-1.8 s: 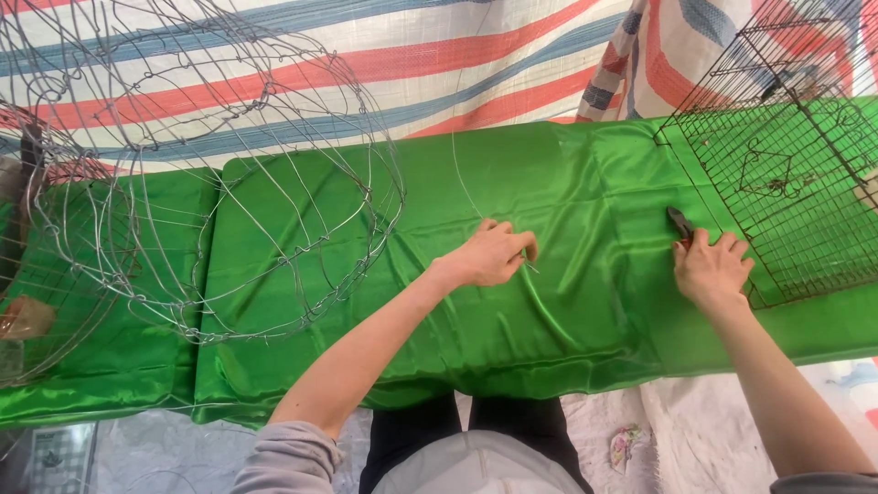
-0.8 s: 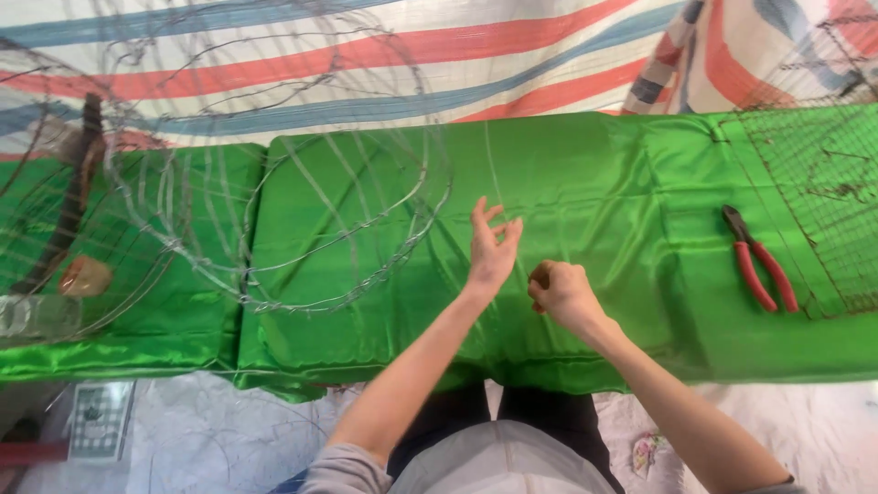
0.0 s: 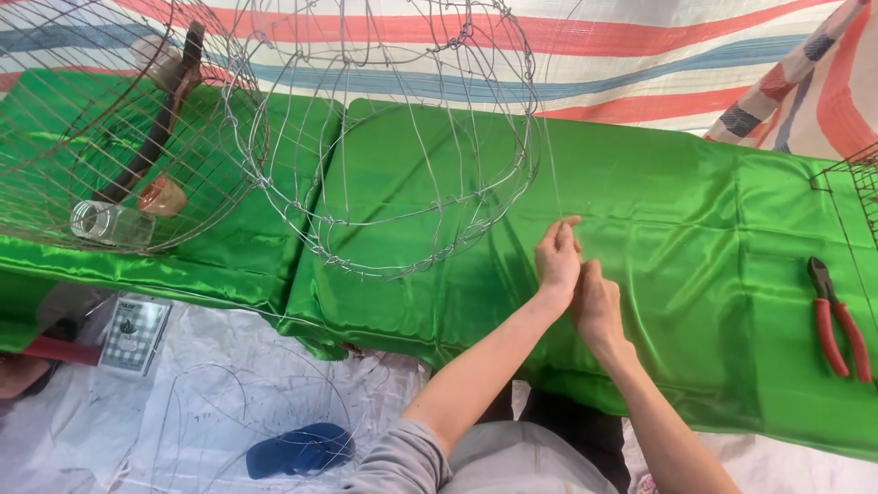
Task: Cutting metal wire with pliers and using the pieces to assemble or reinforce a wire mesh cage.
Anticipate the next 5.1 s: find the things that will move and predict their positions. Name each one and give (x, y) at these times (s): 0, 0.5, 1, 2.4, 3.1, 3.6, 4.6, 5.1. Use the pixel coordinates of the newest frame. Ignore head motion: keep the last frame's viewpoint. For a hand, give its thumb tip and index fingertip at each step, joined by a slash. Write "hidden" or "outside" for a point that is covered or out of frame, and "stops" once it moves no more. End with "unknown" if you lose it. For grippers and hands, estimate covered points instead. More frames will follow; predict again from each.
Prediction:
silver wire cage frame: (381, 117) (381, 117) (381, 117) (392, 115) (372, 103) (517, 75) (625, 102) (625, 105)
cut strand of thin wire: (556, 181) (552, 190) (543, 208) (547, 195) stops
left hand: (567, 228)/(580, 220) (565, 229)/(580, 229) (576, 257)/(547, 242) (370, 273)/(365, 267) (328, 269)/(321, 259) (428, 262)/(411, 243) (507, 240)/(500, 229) (514, 250)/(502, 240)
right hand: (576, 291)/(585, 284) (576, 291)/(582, 283) (569, 273)/(572, 278) (460, 96)/(486, 71) (414, 110)/(428, 82) (649, 96)/(699, 60) (683, 110)/(685, 97) (676, 112)/(682, 106)

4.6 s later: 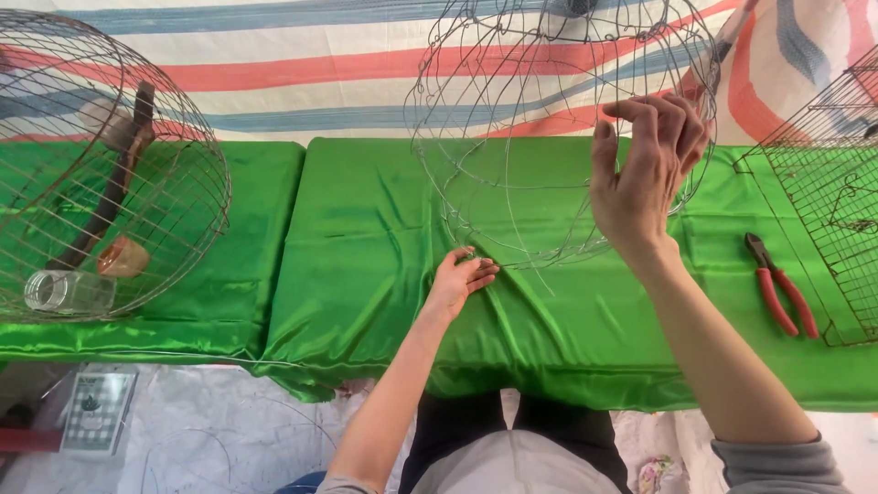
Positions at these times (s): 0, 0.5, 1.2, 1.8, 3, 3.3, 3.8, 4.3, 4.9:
silver wire cage frame: (562, 121) (562, 124) (563, 129) (575, 133) (581, 135) (584, 134) (585, 130) stops
left hand: (477, 258)/(470, 248) (485, 266)/(472, 258) (478, 269)/(477, 261) (477, 271)/(475, 267) (479, 268)/(472, 268) (479, 270)/(472, 269) (471, 273)/(470, 259) (458, 264)/(463, 262) (472, 260)/(465, 276)
right hand: (611, 124)/(611, 112) (604, 126)/(609, 120) (600, 138)/(608, 130) (554, 293)/(548, 260) (531, 285)/(531, 275) (533, 286)/(531, 277) (535, 277)/(532, 269) (548, 266)/(538, 260) (541, 275)/(533, 270)

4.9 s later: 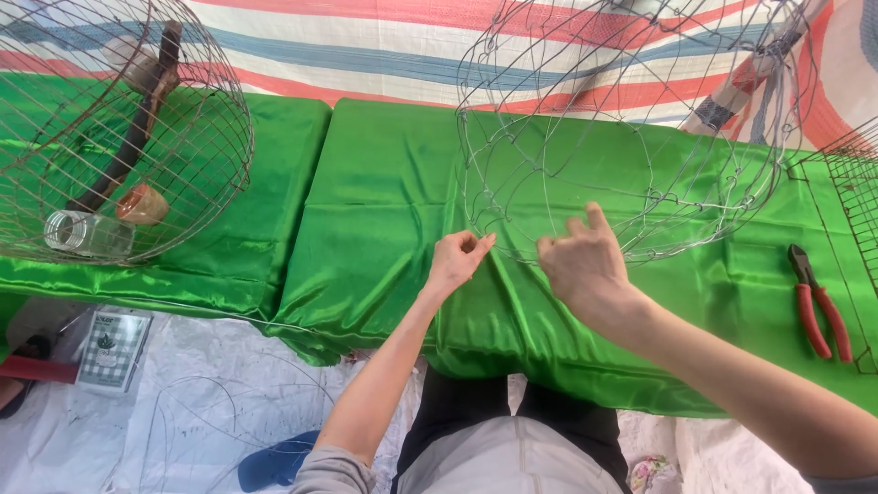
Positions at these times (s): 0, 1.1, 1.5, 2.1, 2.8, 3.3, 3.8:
red-handled cutting pliers: (815, 301) (815, 301) (815, 301) (815, 301) (815, 301) (821, 298) (830, 286)
silver wire cage frame: (631, 110) (624, 117) (621, 116) (613, 117) (602, 123) (602, 118) (596, 124)
left hand: (494, 241)/(484, 256) (485, 237)/(477, 269) (481, 239)/(480, 264) (482, 241)/(484, 258) (476, 237)/(483, 251) stops
right hand: (567, 264)/(559, 258) (559, 266)/(555, 260) (556, 268)/(554, 264) (553, 271)/(546, 259) (782, 276)/(803, 302) (793, 299)/(824, 310) (825, 294)/(825, 296)

